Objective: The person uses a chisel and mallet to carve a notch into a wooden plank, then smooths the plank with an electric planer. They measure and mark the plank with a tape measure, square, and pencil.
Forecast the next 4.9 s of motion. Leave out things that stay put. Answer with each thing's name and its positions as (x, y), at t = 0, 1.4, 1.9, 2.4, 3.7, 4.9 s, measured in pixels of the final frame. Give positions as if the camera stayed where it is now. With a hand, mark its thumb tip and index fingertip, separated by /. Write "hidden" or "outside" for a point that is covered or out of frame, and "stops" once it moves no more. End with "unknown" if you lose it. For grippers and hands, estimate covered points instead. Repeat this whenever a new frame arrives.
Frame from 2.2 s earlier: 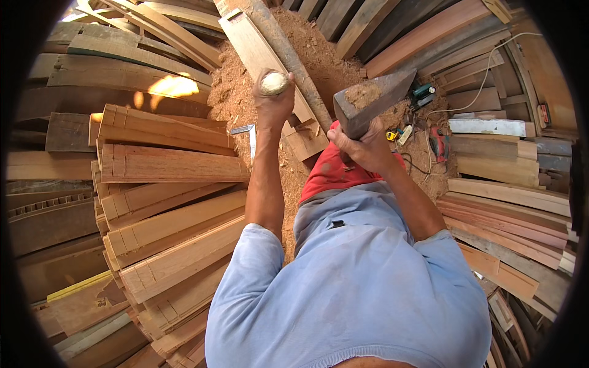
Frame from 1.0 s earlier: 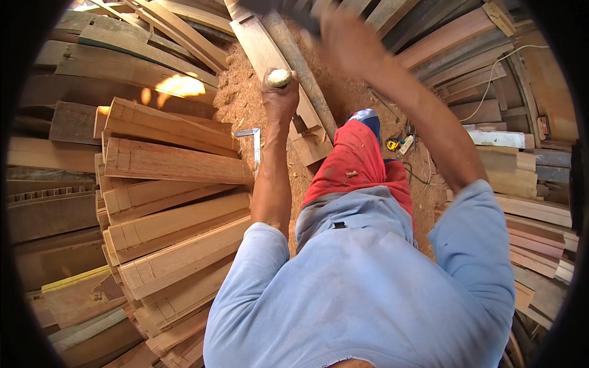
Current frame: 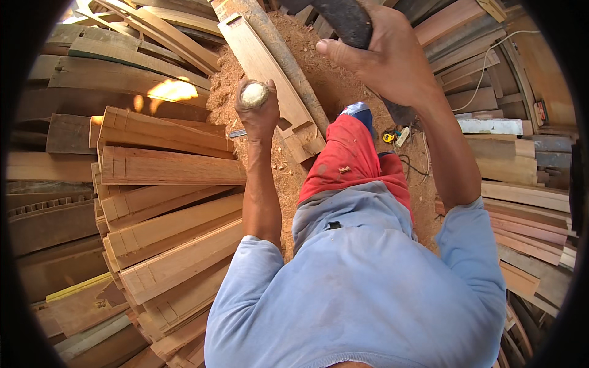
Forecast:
wooden-handled chisel: (256, 97) (271, 106) (276, 103) (286, 106) (271, 100) (273, 92)
dark hatchet-shaped mallet: (342, 17) (313, 51) (397, 31) (313, 74) (330, 34) (304, 72)
left hand: (272, 83)/(262, 88) (287, 92)/(277, 95) (289, 87)/(279, 90) (307, 93)/(293, 92) (283, 85)/(276, 91) (291, 83)/(290, 77)
right hand: (329, 41)/(336, 21) (331, 91)/(337, 68) (358, 43)/(366, 4) (334, 91)/(334, 70) (339, 79)/(348, 54) (332, 98)/(332, 79)

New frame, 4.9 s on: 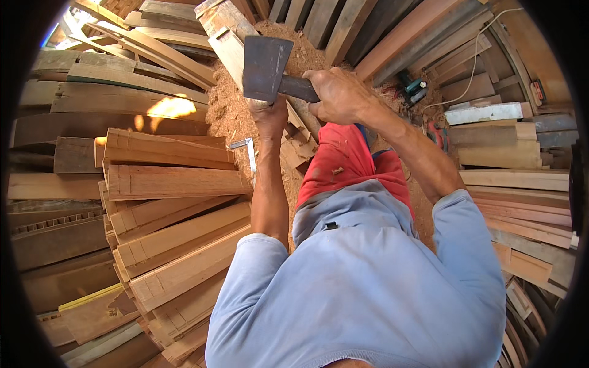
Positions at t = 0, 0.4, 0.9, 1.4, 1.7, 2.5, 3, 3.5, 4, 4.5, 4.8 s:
wooden-handled chisel: (262, 104) (261, 108) (271, 113) (271, 105) (268, 102) (264, 111) (273, 116) (272, 118) (269, 120) (266, 117) (303, 129)
dark hatchet-shaped mallet: (285, 83) (300, 48) (295, 44) (289, 66) (287, 75) (283, 55) (286, 88) (274, 66) (276, 34) (285, 88) (351, 97)
left hand: (278, 93)/(277, 88) (272, 92)/(266, 99) (283, 99)/(274, 101) (284, 94)/(278, 99) (284, 91)/(277, 89) (275, 98)/(269, 102) (291, 105)/(277, 99) (285, 106)/(271, 103) (284, 105)/(276, 108) (286, 106)/(275, 99) (326, 119)/(312, 112)
right hand: (315, 105)/(313, 86) (322, 91)/(327, 61) (310, 84)/(315, 49) (283, 13)/outside (318, 95)/(317, 72) (305, 92)/(311, 68) (313, 103)/(313, 85) (300, 95)/(301, 70) (292, 65)/(295, 36) (313, 108)/(312, 90) (340, 128)/(344, 124)

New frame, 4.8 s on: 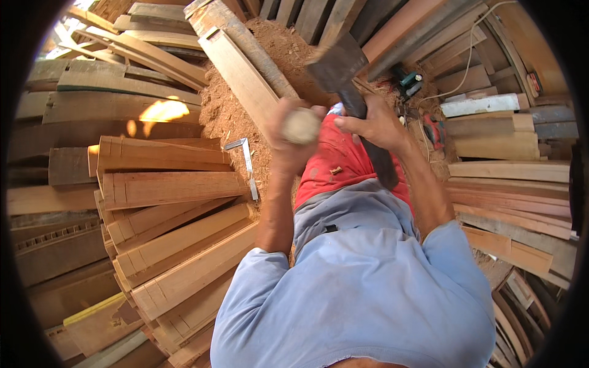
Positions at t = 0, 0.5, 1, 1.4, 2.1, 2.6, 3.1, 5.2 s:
wooden-handled chisel: (301, 127) (393, 152) (389, 153) (384, 154) (365, 155) (345, 157) (269, 99) (273, 97)
dark hatchet-shaped mallet: (350, 92) (406, 109) (400, 109) (388, 105) (363, 103) (347, 99) (422, 46) (308, 49)
light notched wooden plank: (252, 90) (261, 88) (259, 80) (258, 101) (268, 90) (252, 92) stops
left hand: (324, 116)/(310, 109) (309, 141)/(268, 135) (301, 146)/(263, 131) (280, 163)/(267, 141) (287, 140)/(262, 134) (358, 157)/(361, 135) (284, 89)/(275, 90) (290, 90)/(281, 89)
right hand: (339, 125)/(343, 120) (397, 125)/(390, 126) (392, 126)/(387, 124) (382, 126)/(378, 128) (360, 125)/(358, 132) (348, 121)/(342, 127) (379, 61)/(379, 43) (316, 81)/(318, 55)

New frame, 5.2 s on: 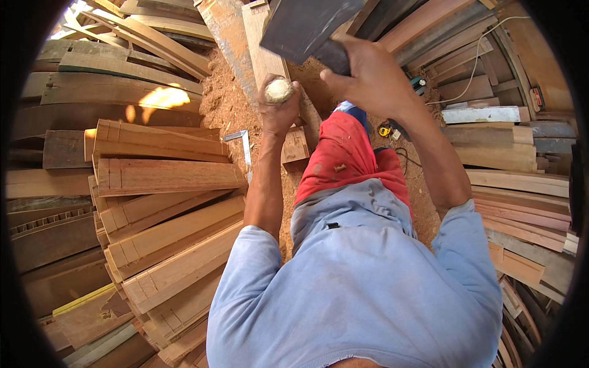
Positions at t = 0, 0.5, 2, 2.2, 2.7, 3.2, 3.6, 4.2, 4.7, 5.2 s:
wooden-handled chisel: (279, 91) (279, 88) (258, 100) (267, 94) (261, 99) (266, 106) (265, 100) (262, 105) stops
dark hatchet-shaped mallet: (322, 44) (314, 66) (318, 51) (309, 33) (316, 45) (317, 52) (295, 23) (338, 12) (293, 88) (328, 30)
left hand: (296, 85)/(287, 84) (299, 81)/(291, 81) (277, 91)/(270, 92) (283, 88)/(273, 86) (278, 90)/(269, 90) (282, 97)/(267, 91) (283, 97)/(265, 86) (279, 98)/(261, 88) (279, 103)/(257, 97) (281, 101)/(266, 92)
right hand: (328, 77)/(331, 51) (332, 80)/(334, 59) (338, 84)/(341, 59) (323, 70)/(330, 48) (323, 84)/(328, 55) (317, 90)/(320, 67) (297, 57)/(304, 30) (308, 20)/outside (308, 100)/(309, 81) (314, 56)/(318, 30)

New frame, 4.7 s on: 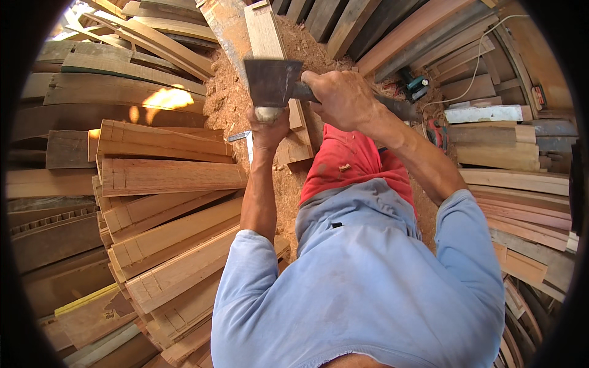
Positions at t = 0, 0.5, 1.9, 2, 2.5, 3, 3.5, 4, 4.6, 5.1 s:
wooden-handled chisel: (268, 113) (266, 110) (263, 110) (269, 114) (324, 141) (402, 161) (403, 190) (404, 186) stops
dark hatchet-shaped mallet: (294, 88) (329, 30) (325, 89) (339, 95) (399, 126) (410, 129) (404, 162) (400, 157) stops
light notched wooden plank: (269, 50) (269, 50) (269, 50) (269, 50) (269, 50) (269, 50) (266, 76) (250, 83) (257, 81) (258, 84)
left hand: (281, 104)/(259, 98) (283, 101)/(268, 93) (283, 104)/(275, 104) (292, 104)/(281, 104) (332, 143)/(337, 127) (350, 159)/(331, 127) (288, 154)/(263, 137) (275, 161)/(265, 145) (273, 154)/(238, 147) (244, 147)/(247, 148)
right hand: (310, 100)/(311, 81) (315, 56)/(319, 31) (328, 116)/(331, 104) (333, 124)/(339, 117) (388, 140)/(388, 140) (403, 141)/(401, 139) (399, 177)/(398, 177) (397, 172)/(398, 175) stops

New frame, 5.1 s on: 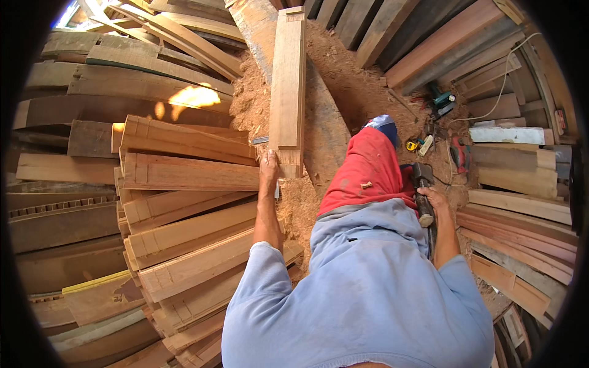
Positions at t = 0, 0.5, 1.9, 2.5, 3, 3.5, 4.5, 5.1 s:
wooden-handled chisel: (423, 202) (423, 200) (432, 195) (420, 133) (390, 115) (365, 133) (385, 124) (364, 106)
dark hatchet-shaped mallet: (423, 178) (425, 171) (446, 166) (420, 170) (507, 145) (411, 144) (467, 122) (423, 126)
light notched wooden plank: (288, 90) (307, 88) (315, 86) stops
left hand: (270, 150)/(272, 151) (310, 156)/(298, 144) (330, 163)/(326, 144) (429, 146)/(427, 134) (397, 127)/(393, 121) (375, 142)/(378, 132) (391, 137)/(387, 127) (381, 114)/(376, 105)
right hand: (418, 189)/(417, 192) (420, 184)/(419, 183) (437, 175)/(431, 176) (417, 150)/(410, 152) (499, 140)/(494, 134) (407, 156)/(410, 154) (449, 120)/(447, 127) (413, 140)/(415, 143)

